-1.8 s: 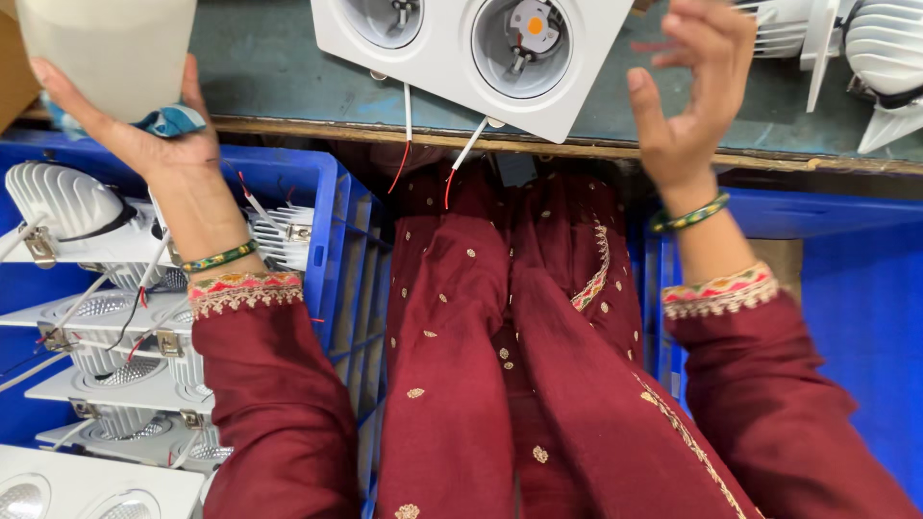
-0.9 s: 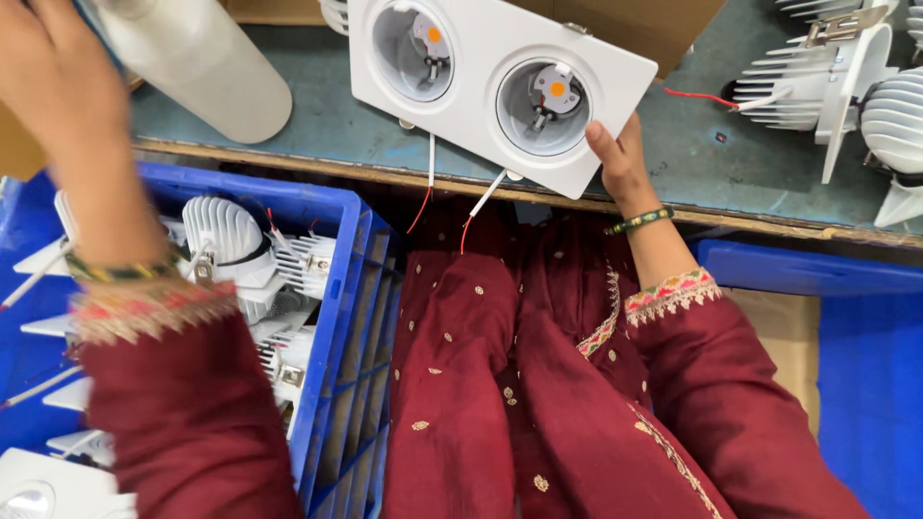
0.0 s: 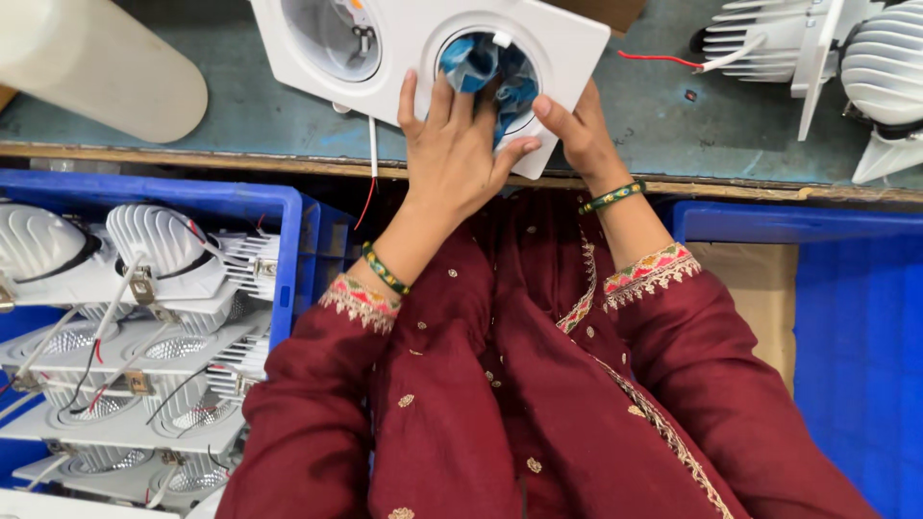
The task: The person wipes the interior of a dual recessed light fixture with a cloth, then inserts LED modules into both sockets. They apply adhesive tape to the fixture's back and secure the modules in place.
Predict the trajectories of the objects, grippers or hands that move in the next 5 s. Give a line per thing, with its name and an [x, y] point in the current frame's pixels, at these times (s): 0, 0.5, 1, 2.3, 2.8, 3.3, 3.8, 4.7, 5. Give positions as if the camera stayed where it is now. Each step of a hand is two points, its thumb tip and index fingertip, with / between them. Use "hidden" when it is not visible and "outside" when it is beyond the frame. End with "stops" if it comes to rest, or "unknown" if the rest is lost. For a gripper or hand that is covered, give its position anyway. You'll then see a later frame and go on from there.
blue patterned cloth: [487, 75] [495, 68] [488, 71] [310, 2] [309, 8] outside outside [256, 69] [212, 130]
white dual recessed light fixture: [418, 61] [420, 52] [415, 53] [383, 55] [383, 60] [394, 61] [384, 61] stops
left hand: [543, 135]/[494, 84] [550, 137]/[500, 92] [552, 129]/[501, 86] [397, 58]/[352, 32] [388, 47]/[350, 27] [390, 22]/[367, 20] [390, 29]/[354, 13] [252, 55]/[280, 52] [196, 113]/[208, 120]
right hand: [541, 102]/[535, 62] [544, 101]/[533, 66] [550, 100]/[537, 62] [534, 119]/[538, 37] [534, 125]/[533, 43] [529, 124]/[526, 60] [526, 125]/[522, 61] [529, 122]/[528, 44] [529, 121]/[527, 36]

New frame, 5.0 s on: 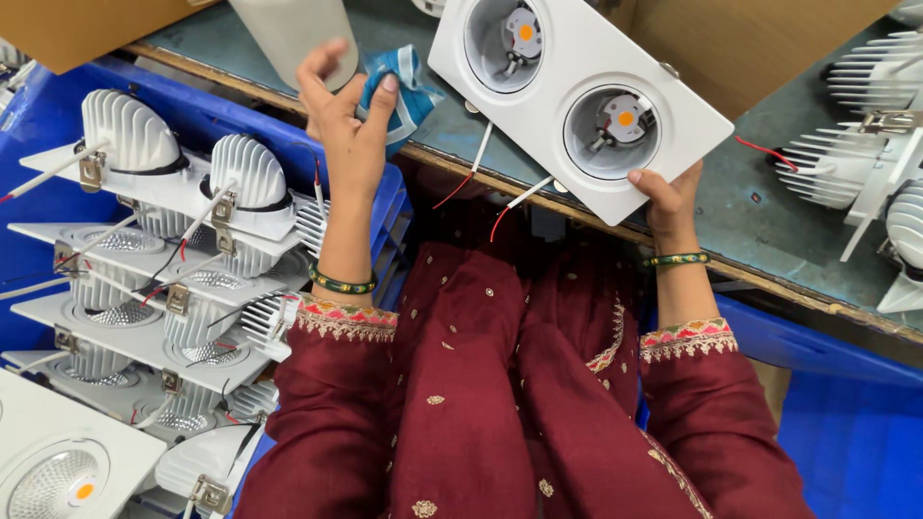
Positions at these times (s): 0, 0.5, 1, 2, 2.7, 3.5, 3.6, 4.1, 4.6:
blue patterned cloth: [397, 95] [582, 137] [604, 129] [553, 143] [474, 43] [490, 59] [489, 53] [358, 33] [372, 69]
left hand: [397, 78]/[395, 87] [583, 151]/[575, 132] [636, 192]/[608, 146] [546, 166]/[553, 141] [545, 116]/[499, 74] [541, 81]/[515, 87] [528, 45]/[508, 56] [377, 38]/[355, 23] [444, 86]/[420, 34]
right hand: [636, 177]/[651, 114] [635, 178]/[642, 130] [642, 178]/[650, 127] [644, 169]/[647, 123] [639, 175]/[663, 113] [635, 180]/[658, 118] [635, 179]/[654, 120] [642, 175]/[656, 120] [651, 161]/[660, 117]

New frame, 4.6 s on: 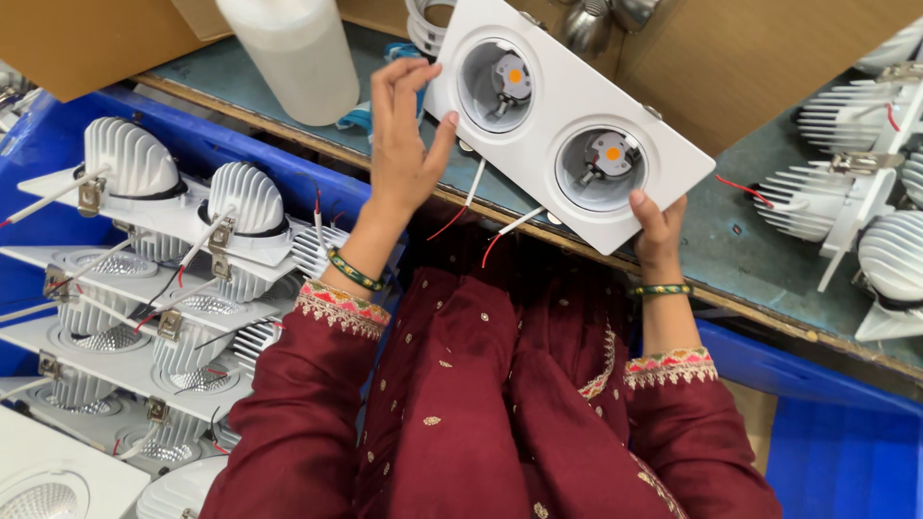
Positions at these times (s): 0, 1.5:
white dual recessed light fixture: [558, 124] [569, 106]
left hand: [448, 118]/[430, 70] [478, 108]/[460, 73]
right hand: [637, 196]/[644, 156] [544, 241]/[548, 244]

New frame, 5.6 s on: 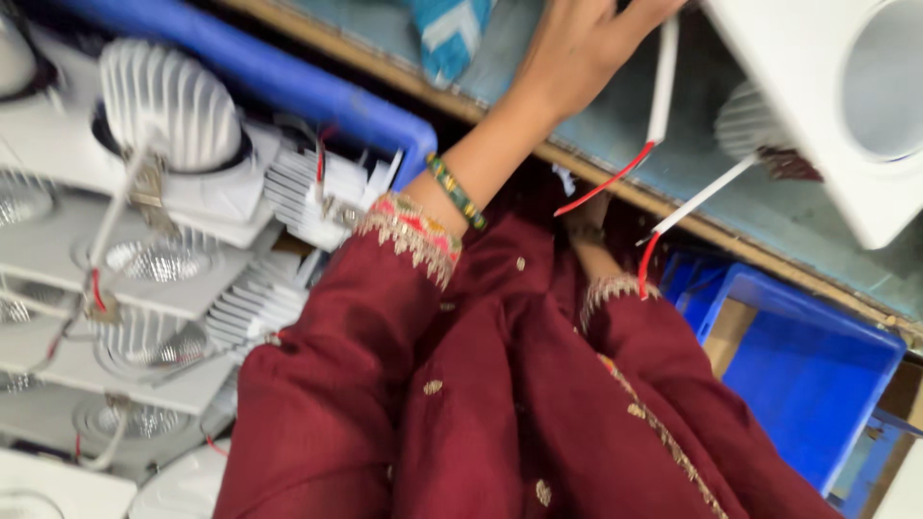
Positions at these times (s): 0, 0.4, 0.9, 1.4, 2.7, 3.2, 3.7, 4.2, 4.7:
white dual recessed light fixture: hidden [797, 7] outside outside outside outside outside outside outside
right hand: [555, 172]/[569, 159] [572, 320]/[575, 313] [880, 263]/[859, 253] outside outside outside outside outside outside

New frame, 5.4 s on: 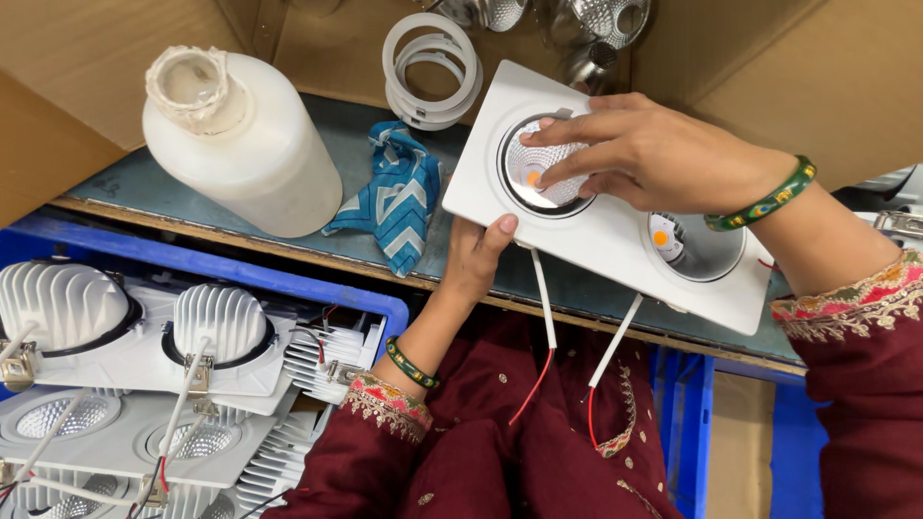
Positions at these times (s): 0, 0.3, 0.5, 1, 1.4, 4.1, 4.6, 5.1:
white dual recessed light fixture: [616, 199] [613, 197] [610, 198] [614, 206] [606, 208] hidden hidden [618, 265]
white plastic retaining ring: [430, 61] [430, 61] [430, 61] [430, 61] [416, 59] [526, 370] [522, 370] [507, 347]
right hand: [590, 199]/[546, 184] [594, 195]/[541, 181] [592, 198]/[543, 181] [560, 168]/[532, 131] [471, 115]/[359, 61] [513, 358]/[508, 362] [504, 362]/[507, 340] [500, 328]/[527, 311]

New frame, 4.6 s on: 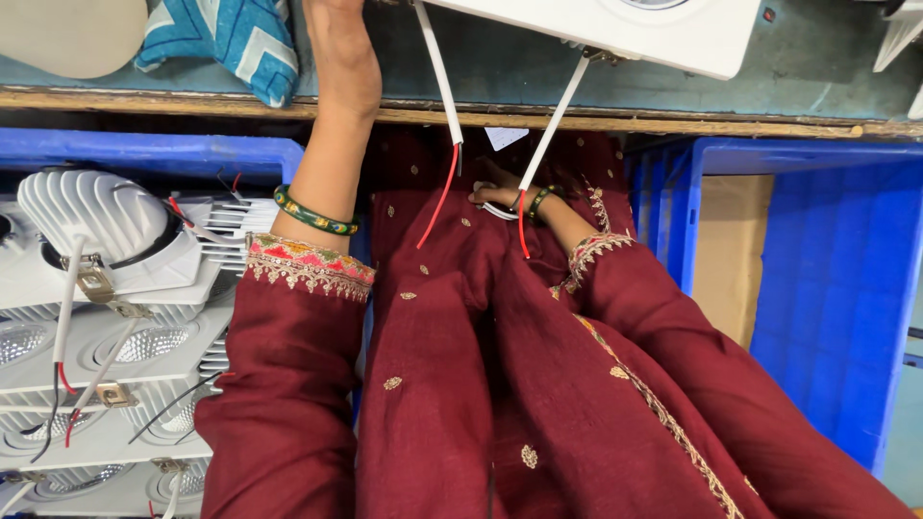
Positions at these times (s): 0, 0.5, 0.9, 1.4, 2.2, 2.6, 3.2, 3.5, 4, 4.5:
white dual recessed light fixture: hidden [571, 19] [524, 22] [589, 44] [584, 41] [546, 24] outside outside outside outside
white plastic retaining ring: [498, 206] [483, 186] [463, 188] [474, 189] [476, 191] [474, 188] [476, 187] [475, 186] [496, 193] [571, 208]
right hand: [472, 199]/[476, 176] [467, 165]/[498, 141] [449, 172]/[461, 162] [460, 184]/[492, 156] [459, 183]/[487, 147] [458, 181]/[486, 152] [461, 177]/[486, 153] [461, 178]/[488, 152] [479, 197]/[495, 158] [568, 209]/[545, 170]

